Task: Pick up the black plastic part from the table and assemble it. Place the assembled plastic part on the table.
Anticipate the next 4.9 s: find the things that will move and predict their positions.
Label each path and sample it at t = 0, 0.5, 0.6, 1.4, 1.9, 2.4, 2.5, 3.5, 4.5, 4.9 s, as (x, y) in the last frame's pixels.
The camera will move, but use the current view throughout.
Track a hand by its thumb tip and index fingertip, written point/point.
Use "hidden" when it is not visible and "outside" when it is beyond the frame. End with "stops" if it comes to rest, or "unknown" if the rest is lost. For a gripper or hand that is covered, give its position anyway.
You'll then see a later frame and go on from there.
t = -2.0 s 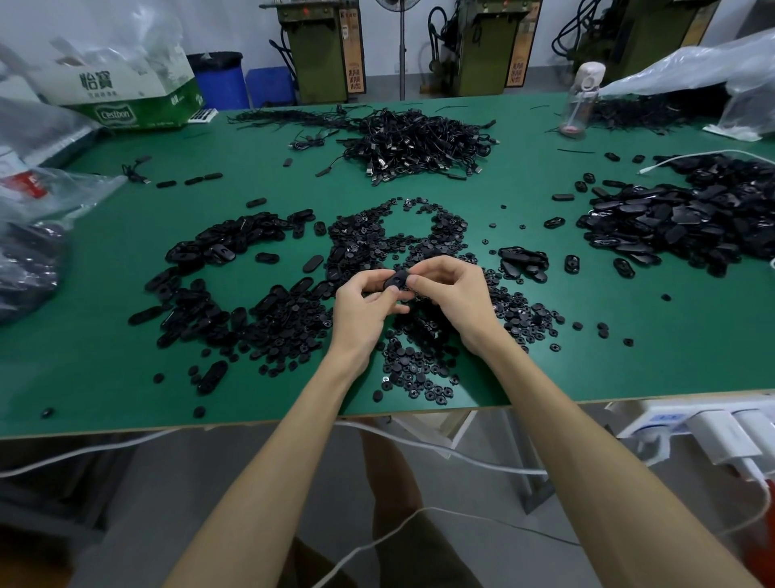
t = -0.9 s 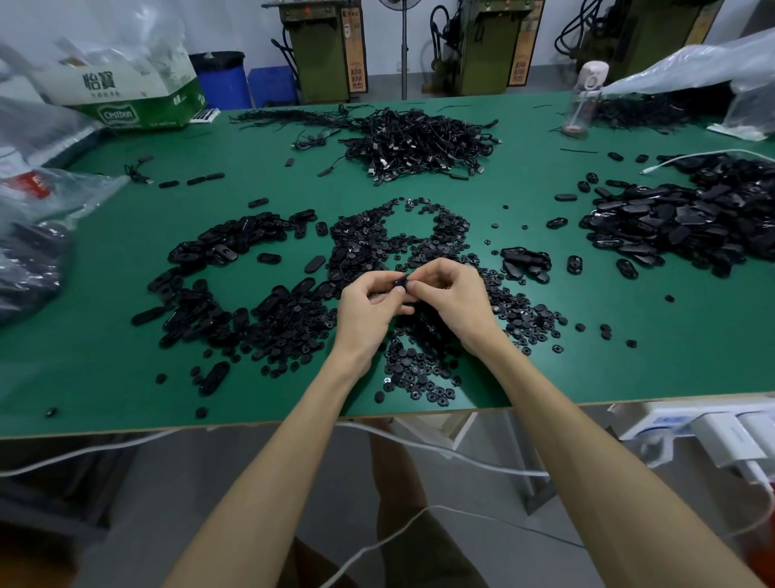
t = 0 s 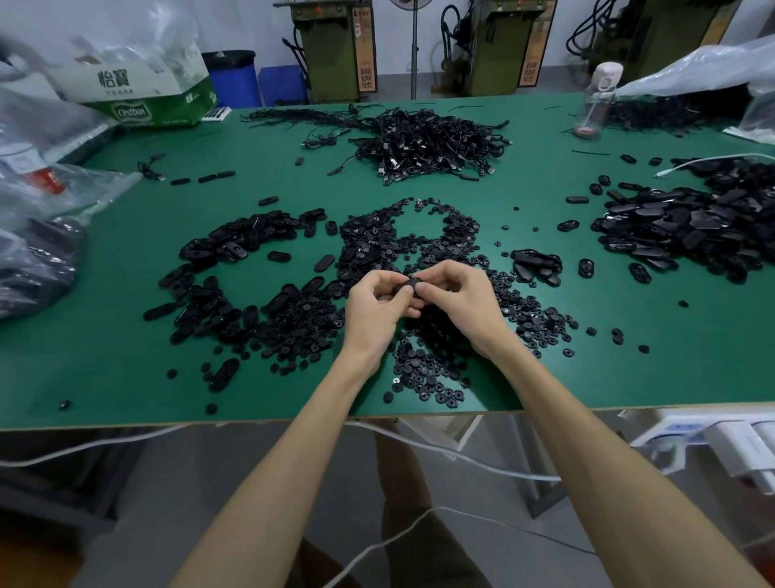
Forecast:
black oval plastic part: hidden hidden hidden hidden hidden hidden hidden (244, 295) (402, 292) (410, 287)
left hand: (407, 289)/(404, 284) (406, 296)/(401, 289) (407, 296)/(402, 289) (406, 290)/(406, 283) (362, 270)/(379, 256) (189, 310)/(201, 309) (187, 315)/(204, 308) (251, 299)/(248, 294) (403, 304)/(413, 280) (407, 297)/(414, 273)
right hand: (418, 287)/(417, 281) (412, 295)/(414, 289) (412, 295)/(414, 288) (421, 290)/(414, 284) (477, 259)/(490, 241) (519, 269)/(542, 260) (515, 269)/(544, 250) (428, 293)/(432, 297) (441, 278)/(438, 279) (432, 283)/(431, 286)

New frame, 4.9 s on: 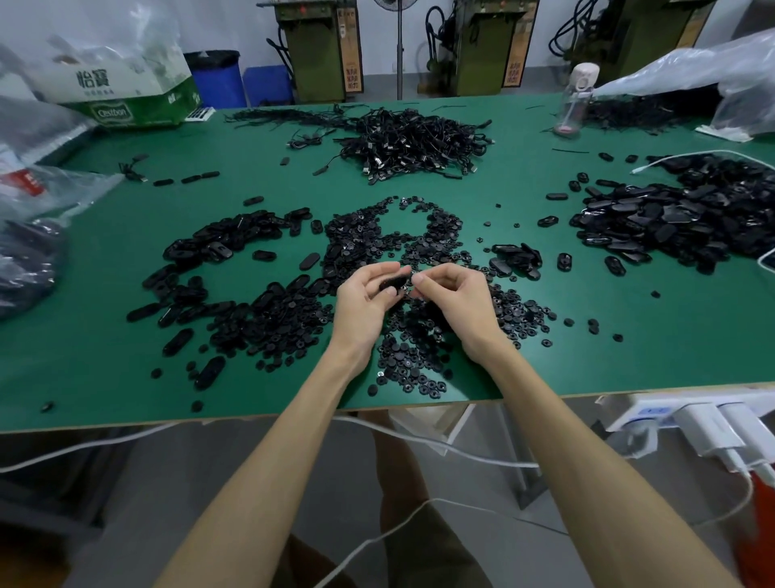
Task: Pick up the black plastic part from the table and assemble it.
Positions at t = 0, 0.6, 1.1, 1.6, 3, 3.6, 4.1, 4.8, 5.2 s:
left hand: (390, 293)/(397, 269) (388, 287)/(402, 270) (391, 283)/(403, 265) (393, 284)/(393, 272) (398, 289)/(403, 277) (407, 295)/(401, 283) (389, 285)/(385, 279) (400, 287)/(397, 284) (401, 293)/(397, 286)
right hand: (414, 278)/(414, 281) (411, 280)/(412, 285) (410, 280)/(411, 284) (414, 279)/(412, 283) (408, 287)/(411, 289) (414, 285)/(418, 291) (414, 289)/(400, 274) (412, 284)/(406, 280) (410, 288)/(403, 283)

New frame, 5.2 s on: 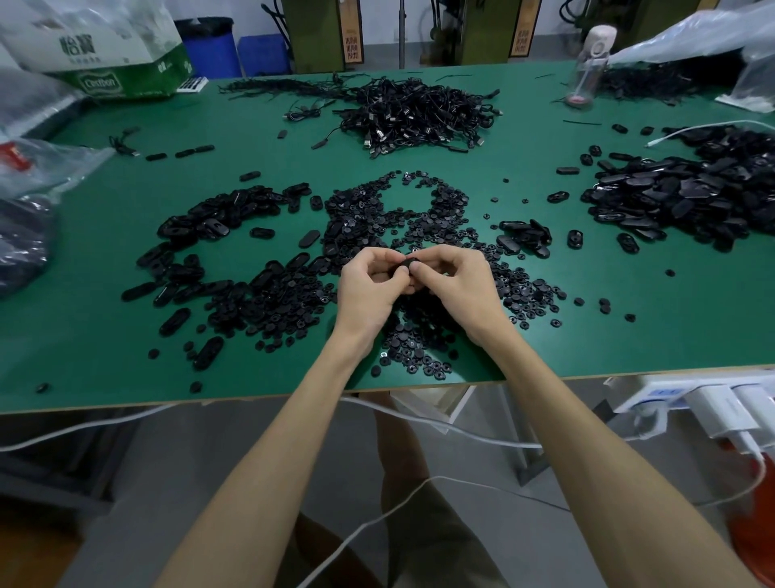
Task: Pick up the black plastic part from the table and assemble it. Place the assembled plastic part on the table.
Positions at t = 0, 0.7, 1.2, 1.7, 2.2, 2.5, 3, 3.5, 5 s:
black oval plastic part: (406, 263) (399, 269) (407, 265) (482, 214) hidden hidden hidden hidden hidden
black oval plastic part: hidden hidden hidden hidden hidden hidden hidden (313, 235) (396, 250)
left hand: (404, 271)/(400, 264) (402, 274)/(398, 264) (398, 268)/(397, 261) (385, 249)/(398, 252) (290, 247)/(284, 253) (214, 270)/(207, 252) (211, 262)/(206, 269) (314, 235)/(323, 236) (389, 259)/(394, 241)
right hand: (414, 266)/(407, 261) (410, 270)/(406, 265) (421, 267)/(405, 259) (464, 246)/(498, 207) (471, 249)/(523, 220) (475, 249)/(519, 217) (412, 269)/(422, 247) (412, 274)/(416, 275) (426, 248)/(428, 255)

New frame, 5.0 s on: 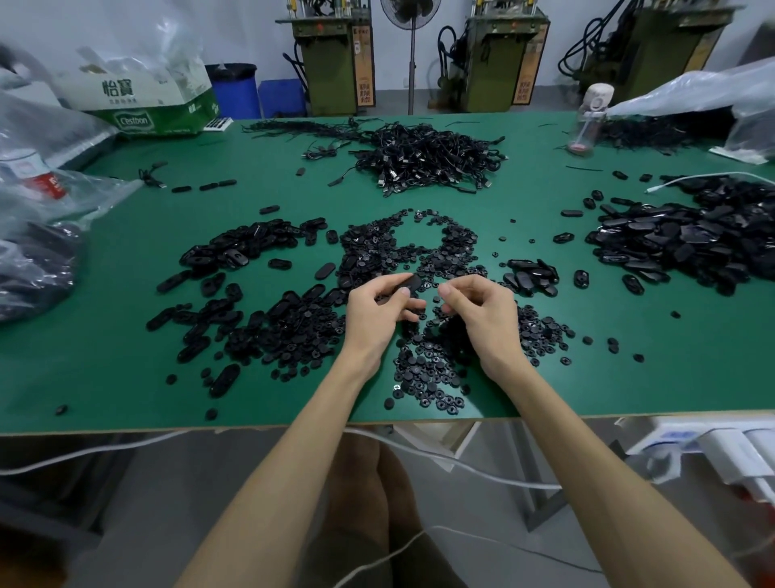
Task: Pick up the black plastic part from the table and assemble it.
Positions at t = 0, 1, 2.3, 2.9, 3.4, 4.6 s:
black oval plastic part: (409, 285) (416, 287) (416, 292) (416, 291) (425, 293) (408, 287)
left hand: (403, 293)/(407, 276) (406, 296)/(412, 279) (408, 297)/(414, 282) (408, 296)/(415, 283) (420, 299)/(422, 286) (404, 293)/(404, 286)
right hand: (440, 284)/(441, 291) (441, 294)/(435, 282) (446, 290)/(445, 285) (448, 289)/(448, 285) (437, 295)/(438, 293) (432, 308)/(412, 286)

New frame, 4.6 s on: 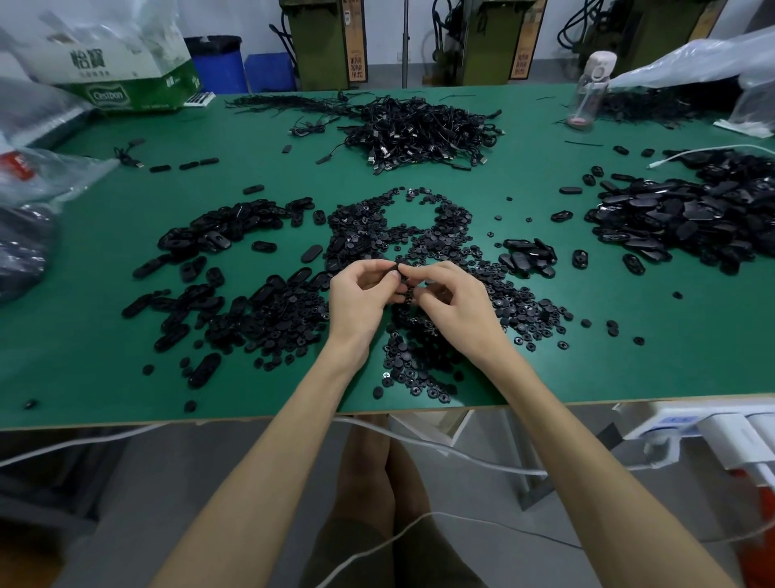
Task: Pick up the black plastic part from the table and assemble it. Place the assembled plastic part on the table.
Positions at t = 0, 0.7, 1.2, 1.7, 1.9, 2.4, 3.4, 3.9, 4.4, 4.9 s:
black oval plastic part: (398, 269) (405, 268) (418, 279) (406, 284) (406, 284) (415, 280) hidden hidden hidden hidden
black oval plastic part: hidden hidden hidden hidden hidden hidden hidden hidden (268, 265) (397, 253)
left hand: (394, 275)/(394, 268) (394, 275)/(395, 269) (412, 286)/(409, 276) (412, 290)/(411, 281) (410, 290)/(411, 281) (410, 288)/(413, 275) (386, 282)/(396, 277) (218, 280)/(210, 280) (251, 265)/(258, 255) (392, 262)/(395, 248)
right hand: (423, 291)/(402, 269) (420, 283)/(408, 258) (426, 280)/(424, 276) (418, 286)/(416, 281) (418, 287)/(418, 282) (425, 282)/(426, 278) (480, 273)/(507, 246) (460, 269)/(478, 236) (399, 296)/(403, 266) (413, 297)/(414, 291)

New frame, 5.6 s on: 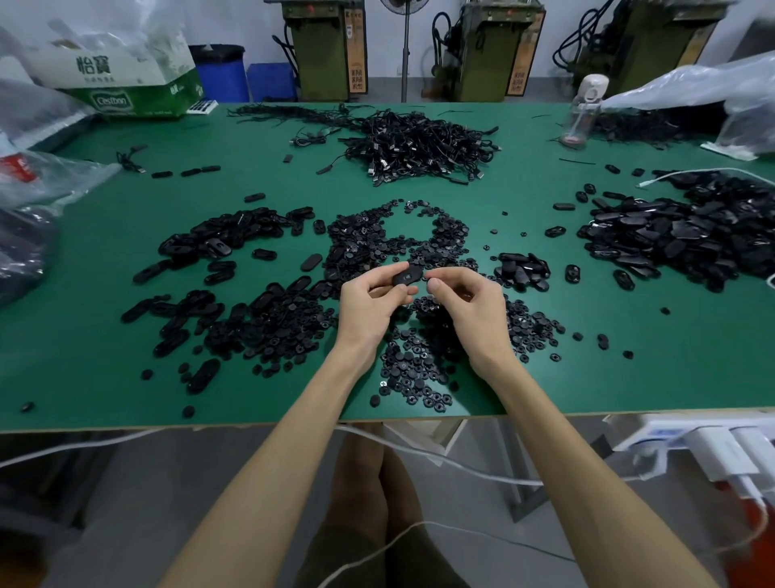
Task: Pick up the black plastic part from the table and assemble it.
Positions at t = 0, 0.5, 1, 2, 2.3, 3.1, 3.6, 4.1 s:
black oval plastic part: (408, 275) (408, 275) (409, 276) (411, 278) (412, 280) (420, 288) stops
left hand: (403, 291)/(404, 267) (403, 290)/(402, 269) (405, 292)/(406, 270) (407, 291)/(413, 270) (407, 292)/(414, 265) (416, 282)/(418, 282) stops
right hand: (433, 281)/(427, 275) (427, 289)/(422, 275) (417, 291)/(425, 282) (430, 284)/(431, 278) (428, 283)/(428, 282) (421, 285)/(426, 290) (432, 282)/(431, 286) (427, 287)/(428, 290)

